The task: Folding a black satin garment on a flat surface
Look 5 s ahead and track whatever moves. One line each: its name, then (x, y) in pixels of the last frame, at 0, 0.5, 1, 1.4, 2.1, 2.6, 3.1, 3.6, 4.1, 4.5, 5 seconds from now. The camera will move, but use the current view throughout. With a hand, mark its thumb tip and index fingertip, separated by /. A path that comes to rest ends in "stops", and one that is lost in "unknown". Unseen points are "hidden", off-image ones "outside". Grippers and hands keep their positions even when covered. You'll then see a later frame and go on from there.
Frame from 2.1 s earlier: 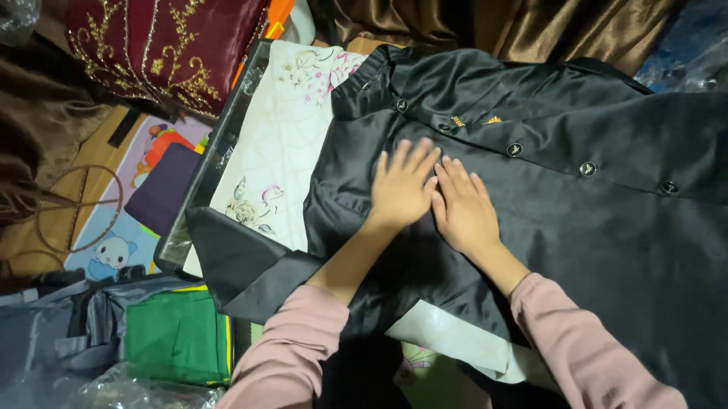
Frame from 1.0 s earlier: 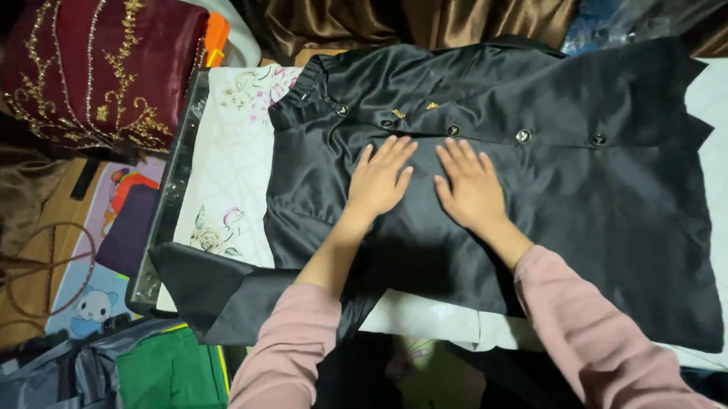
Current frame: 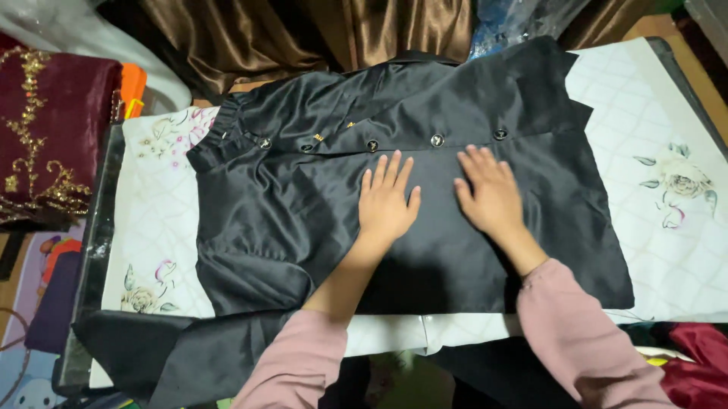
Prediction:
left hand: (417, 192)/(409, 160) (419, 196)/(408, 169) (420, 217)/(416, 181) (414, 236)/(407, 198) (373, 256)/(357, 214) (390, 255)/(381, 214) (255, 235)/(225, 216) (304, 194)/(295, 168) (251, 177)/(242, 157) (332, 202)/(322, 164) (269, 201)/(252, 180)
right hand: (458, 183)/(460, 154) (533, 164)/(553, 140) (492, 197)/(503, 164) (519, 221)/(545, 187) (554, 229)/(574, 198) (384, 236)/(372, 201) (406, 236)/(403, 197) (314, 213)/(303, 186) (333, 220)/(331, 185) (328, 212)/(323, 187) (401, 198)/(409, 165)

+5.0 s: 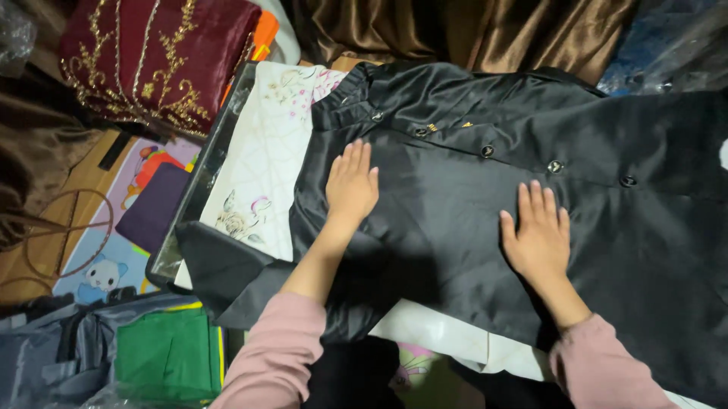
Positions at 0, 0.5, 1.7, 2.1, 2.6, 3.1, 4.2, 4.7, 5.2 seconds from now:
left hand: (375, 171)/(366, 146) (480, 230)/(494, 196) (499, 212)/(504, 179) (526, 247)/(538, 215) (495, 243)/(498, 204) (526, 318)/(554, 280) (479, 282)/(490, 240) (441, 226)/(444, 192) (428, 235)/(419, 195)
right hand: (503, 217)/(523, 188) (481, 232)/(482, 202) (616, 230)/(636, 202) (578, 248)/(600, 215) (650, 289)/(677, 263) (554, 312)/(575, 272) (571, 297)/(597, 261) (538, 255)/(544, 220) (480, 239)/(487, 203)

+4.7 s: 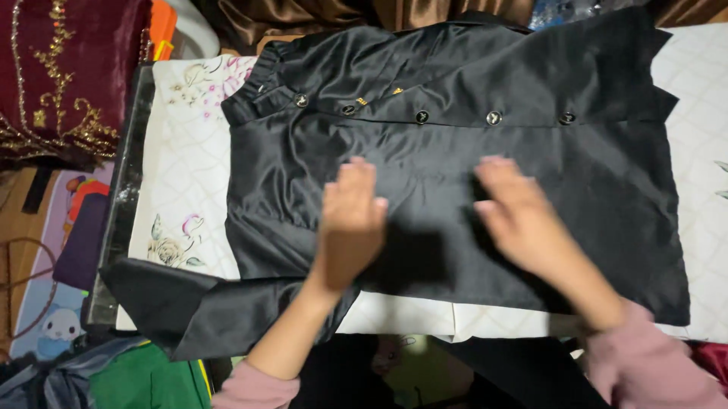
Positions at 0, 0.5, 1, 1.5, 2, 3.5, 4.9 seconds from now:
black satin buttoned shirt: (438, 165) (438, 165) (438, 165) (438, 165) (438, 165) (446, 190) (434, 134)
left hand: (380, 200)/(372, 165) (374, 211)/(356, 173) (329, 197)/(322, 166) (315, 184)/(287, 158) (365, 189)/(357, 157) (412, 263)/(448, 243) (417, 162)/(414, 148)
right hand: (480, 206)/(478, 169) (426, 202)/(425, 165) (387, 189)/(382, 148) (385, 188)/(382, 151) (368, 214)/(362, 176) (559, 285)/(521, 257) (616, 167)/(632, 155)

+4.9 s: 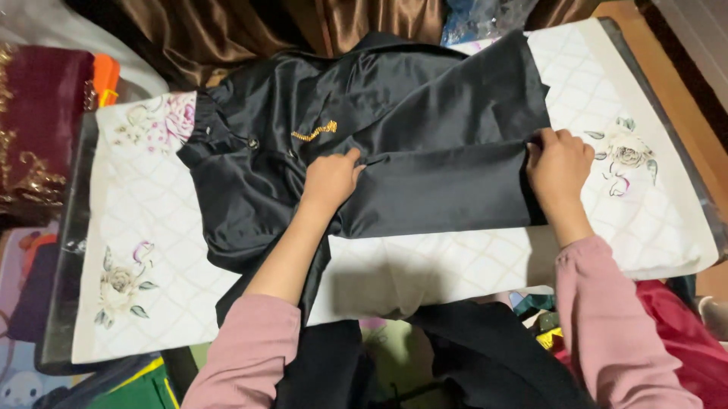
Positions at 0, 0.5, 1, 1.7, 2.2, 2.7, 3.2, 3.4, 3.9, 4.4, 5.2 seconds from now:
black satin buttoned shirt: (370, 142) (367, 141) (372, 142) (367, 143) (372, 144) (377, 134) (376, 135) (375, 140) (352, 155) (347, 159) (346, 135)
left hand: (358, 170)/(354, 157) (420, 184)/(417, 166) (417, 206)/(414, 171) (434, 215)/(433, 177) (395, 181)/(392, 143) (408, 130)/(408, 128) (429, 191)/(437, 160) (418, 204)/(412, 171) (250, 239)/(249, 214) (235, 255)/(234, 256) (174, 149)/(123, 144)
right hand: (529, 149)/(540, 138) (419, 200)/(415, 166) (471, 192)/(477, 160) (449, 191)/(453, 157) (496, 161)/(496, 135) (522, 127)/(529, 123) (434, 193)/(436, 157) (460, 186)/(464, 153) (371, 221)/(379, 229) (356, 219)/(369, 233) (312, 169)/(322, 127)

